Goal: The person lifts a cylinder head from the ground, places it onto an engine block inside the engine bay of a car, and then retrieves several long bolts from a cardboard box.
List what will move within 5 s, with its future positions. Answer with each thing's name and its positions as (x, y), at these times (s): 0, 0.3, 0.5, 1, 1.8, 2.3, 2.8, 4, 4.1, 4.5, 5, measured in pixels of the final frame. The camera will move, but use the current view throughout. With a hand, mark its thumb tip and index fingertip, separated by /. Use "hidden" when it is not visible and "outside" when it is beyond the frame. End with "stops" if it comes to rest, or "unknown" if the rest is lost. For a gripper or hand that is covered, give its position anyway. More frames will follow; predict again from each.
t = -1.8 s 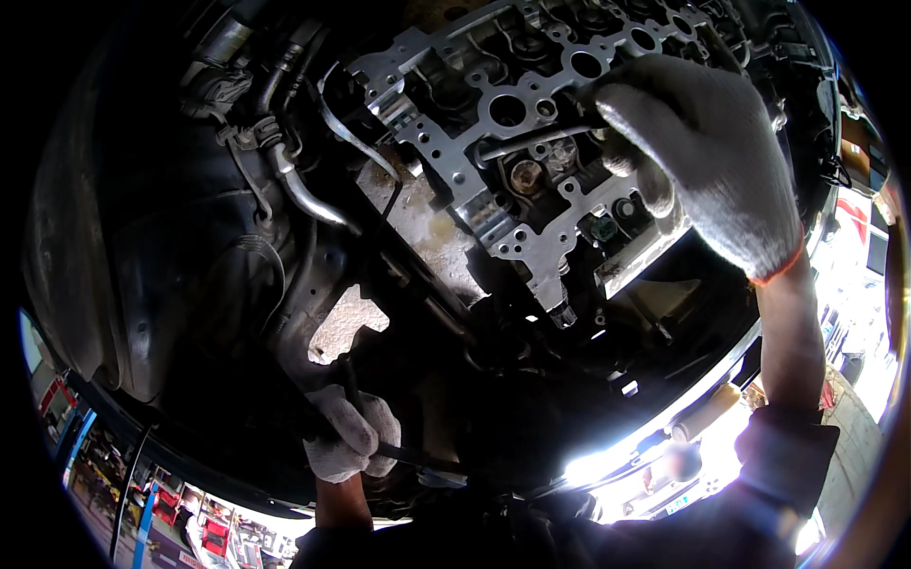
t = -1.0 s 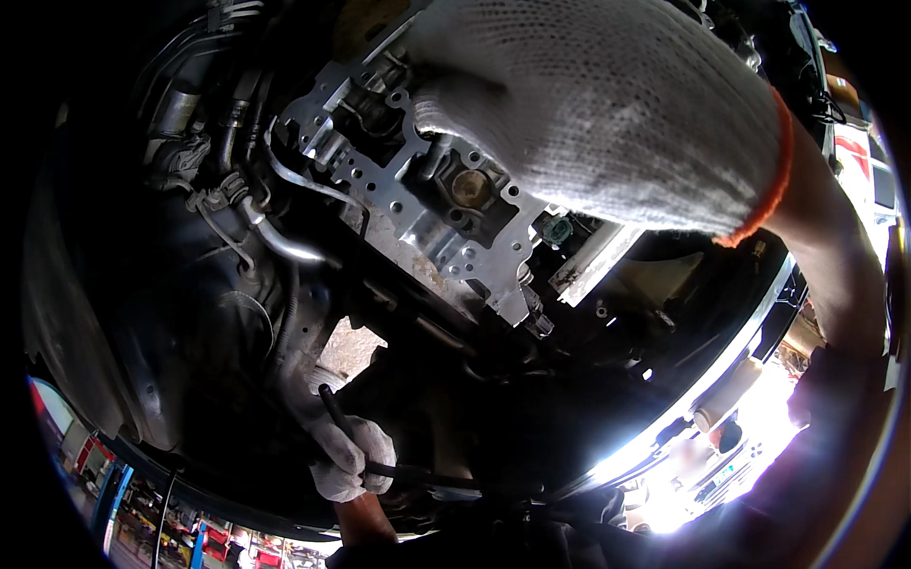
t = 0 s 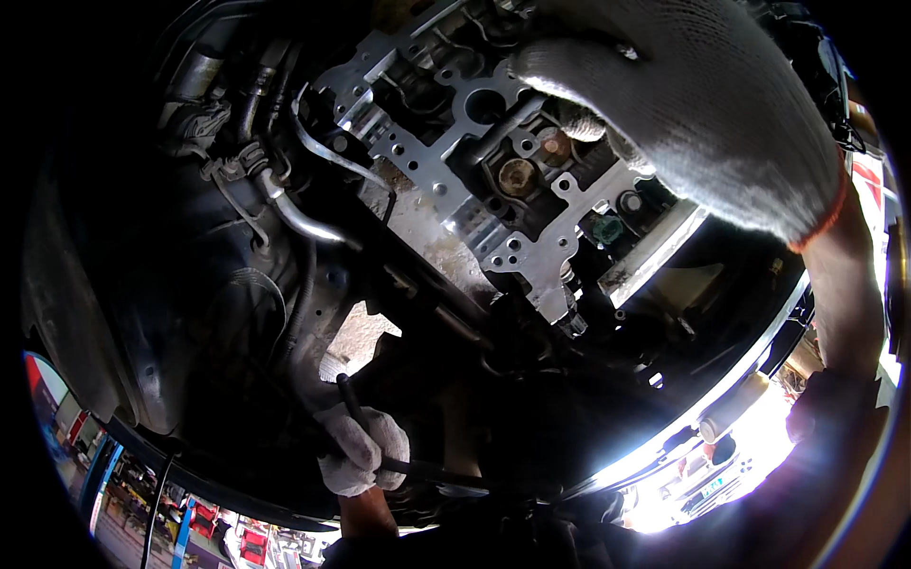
bunch of long dark bolts: (363, 447) (360, 452) (366, 451) (363, 454) (363, 440) (353, 441) (353, 431) (343, 425) (345, 427) (347, 430) (342, 440)
long dark head bolt: (515, 118) (493, 112) (493, 111) (488, 123) hidden hidden hidden hidden hidden hidden hidden
left hand: (348, 463)/(351, 462) (359, 471)/(362, 467) (349, 471)/(350, 471) (354, 473)/(355, 471) (354, 469)/(381, 475) (366, 477)/(364, 462) (369, 460)/(366, 454) (364, 456)/(364, 449) (366, 461)/(365, 452) (368, 463)/(366, 455) (346, 472)/(346, 467)
right hand: (531, 70)/(625, 136) (526, 58)/(601, 120) (522, 58)/(604, 120) (547, 85)/(614, 141) (615, 189)/(636, 223) (578, 161)/(609, 187) (570, 155)/(602, 175) (527, 136)/(565, 144) (523, 136)/(562, 143) (521, 133)/(558, 138) (512, 140)/(548, 140)

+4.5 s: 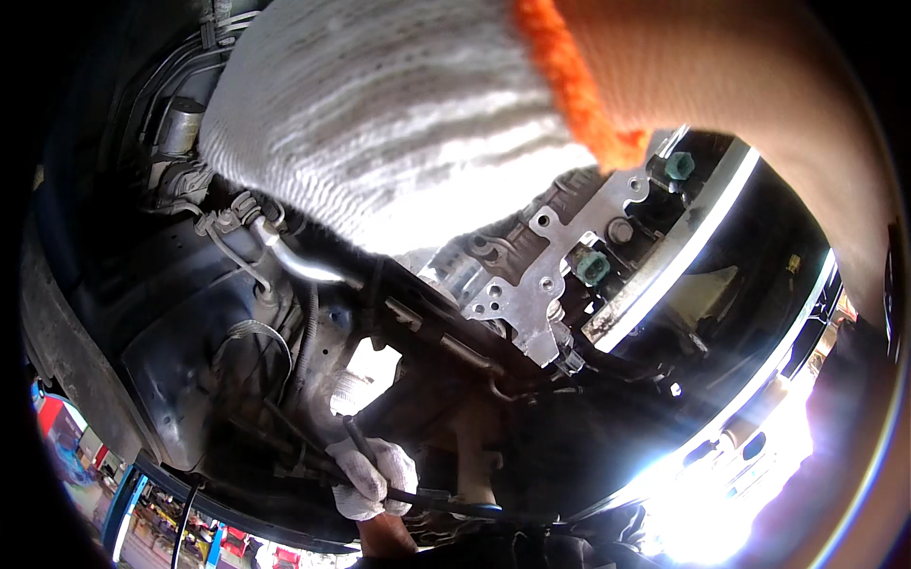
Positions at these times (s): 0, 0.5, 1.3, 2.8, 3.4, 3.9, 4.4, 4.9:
bunch of long dark bolts: (356, 468) (355, 469) (317, 514) (301, 463) (298, 468) (298, 463) (301, 458) (304, 452)
long dark head bolt: hidden hidden (430, 182) hidden (441, 149) (492, 81) (400, 174) (389, 161)
left hand: (375, 499)/(373, 492) (359, 499)/(358, 495) (335, 543)/(346, 536) (371, 515)/(380, 495) (359, 512)/(380, 497) (372, 512)/(378, 509) (371, 525)/(381, 506) (366, 524)/(377, 497)
right hand: (512, 193)/(559, 188) (501, 203)/(547, 193) (454, 197)/(451, 166) (453, 189)/(458, 194) (430, 239)/(437, 231) (417, 209)/(447, 177) (432, 195)/(425, 181) (415, 192)/(432, 175)

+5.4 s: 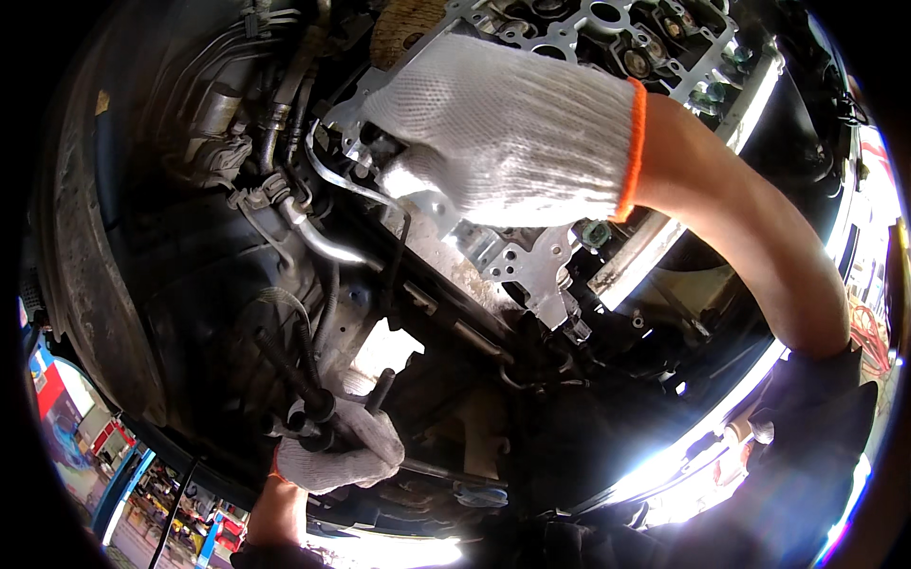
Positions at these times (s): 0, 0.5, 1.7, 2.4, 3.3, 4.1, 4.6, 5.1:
long dark head bolt: (384, 147) hidden (437, 133) hidden (400, 125) (415, 134) hidden hidden
right hand: (462, 155)/(471, 157) (434, 160)/(449, 162) (486, 165)/(493, 157) (424, 146)/(444, 151) (475, 133)/(489, 131) (494, 152)/(512, 155) (438, 143)/(470, 137) (468, 137)/(501, 120)

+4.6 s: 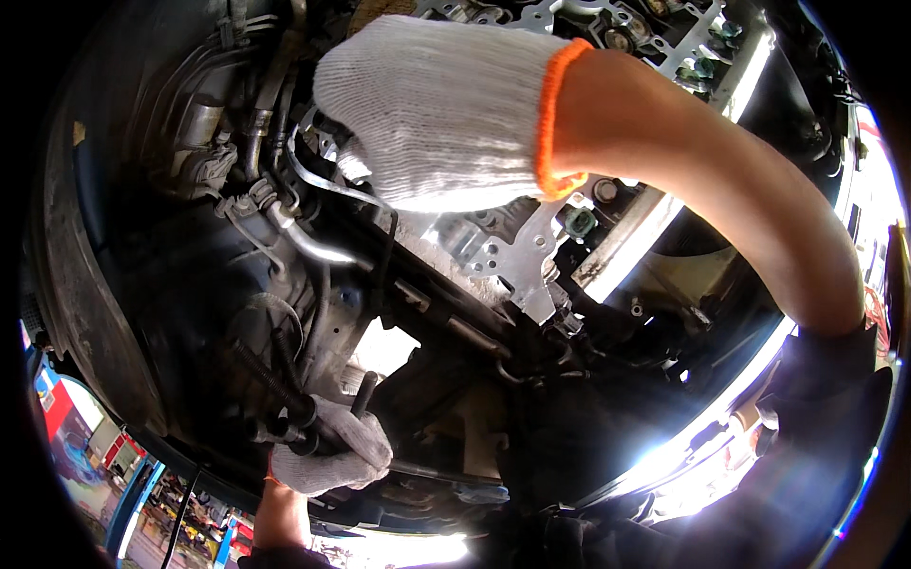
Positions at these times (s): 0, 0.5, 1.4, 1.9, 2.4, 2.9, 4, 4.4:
bunch of long dark bolts: (302, 411) (303, 408) (299, 411) (294, 417) (299, 410) (292, 411) (316, 512) outside
long dark head bolt: hidden hidden hidden hidden hidden (399, 146) outside outside
left hand: (369, 477)/(374, 455) (370, 479)/(375, 452) (370, 480)/(378, 455) (371, 478)/(375, 455) (362, 473)/(376, 452) (312, 443)/(379, 452) (364, 534)/(385, 502) outside
right hand: (405, 147)/(438, 138) (431, 139)/(465, 118) (393, 142)/(421, 139) (425, 159)/(437, 157) (417, 163)/(428, 167) (440, 163)/(461, 161) outside/(463, 560) outside

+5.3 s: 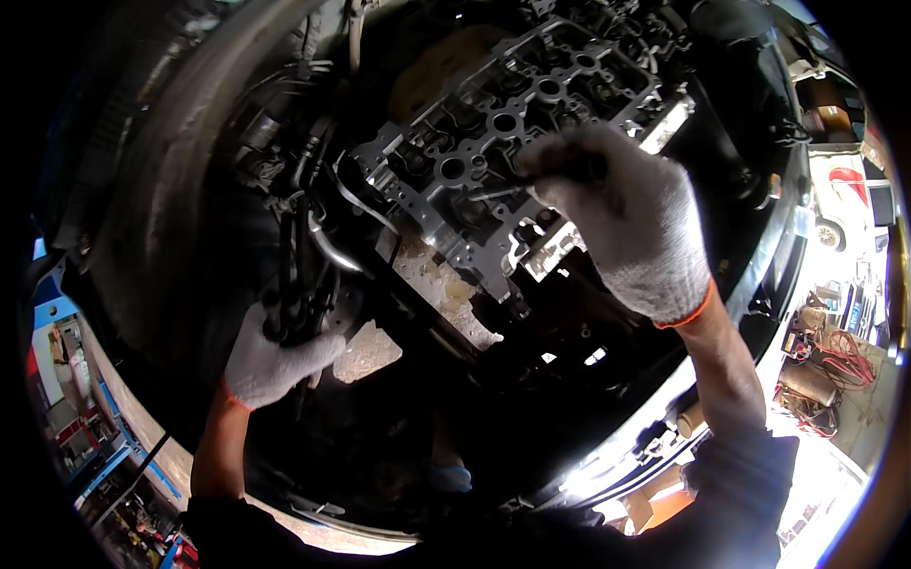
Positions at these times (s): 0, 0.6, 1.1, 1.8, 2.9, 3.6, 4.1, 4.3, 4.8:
bunch of long dark bolts: (296, 292) (324, 288) (326, 286) (326, 290) (321, 289) (304, 296) (312, 292) (336, 272) (330, 268)
long dark head bolt: (530, 182) (437, 152) (411, 152) (422, 135) hidden hidden hidden hidden hidden
long dark head bolt: hidden hidden hidden hidden hidden (312, 379) (351, 342) (548, 183) (510, 96)
left hand: (343, 343)/(335, 334) (356, 333)/(350, 326) (363, 335)/(357, 326) (359, 342)/(352, 334) (354, 340)/(346, 327) (322, 306)/(339, 336) (343, 328)/(342, 345) (354, 324)/(349, 341) (361, 310)/(353, 326)
right hand: (556, 187)/(553, 158) (478, 177)/(471, 159) (452, 179)/(461, 181) (444, 167)/(452, 163) (480, 200)/(491, 197) (356, 306)/(384, 295) (415, 303)/(413, 277) (605, 178)/(588, 136) (518, 104)/(526, 96)

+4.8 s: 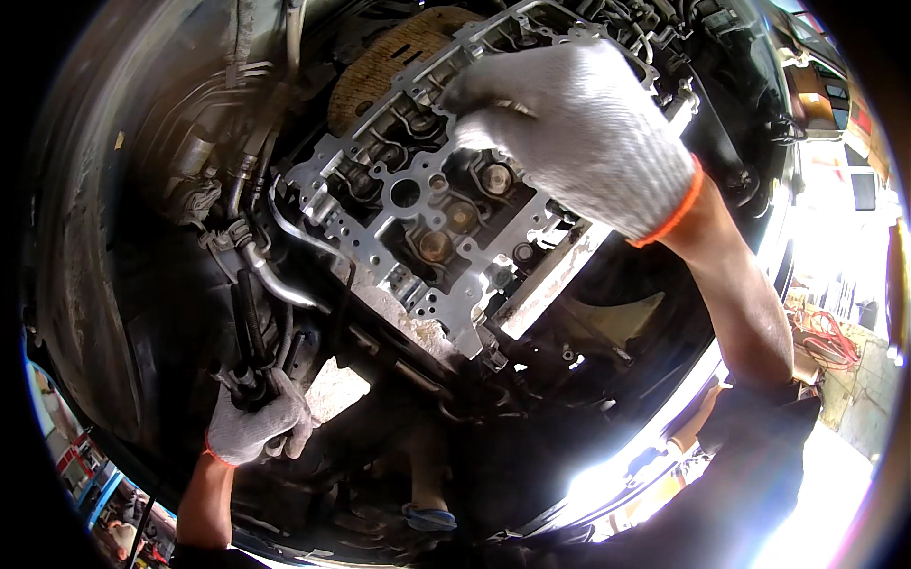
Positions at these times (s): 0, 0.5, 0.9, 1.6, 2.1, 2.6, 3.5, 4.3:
long dark head bolt: (453, 111) (443, 125) (482, 124) hidden hidden hidden (465, 109) hidden
right hand: (466, 125)/(477, 109) (495, 128)/(492, 112) (493, 131)/(506, 141) (531, 140)/(523, 127) (523, 123)/(507, 100) (531, 153)/(469, 123) (466, 139)/(485, 131) (532, 152)/(546, 155)

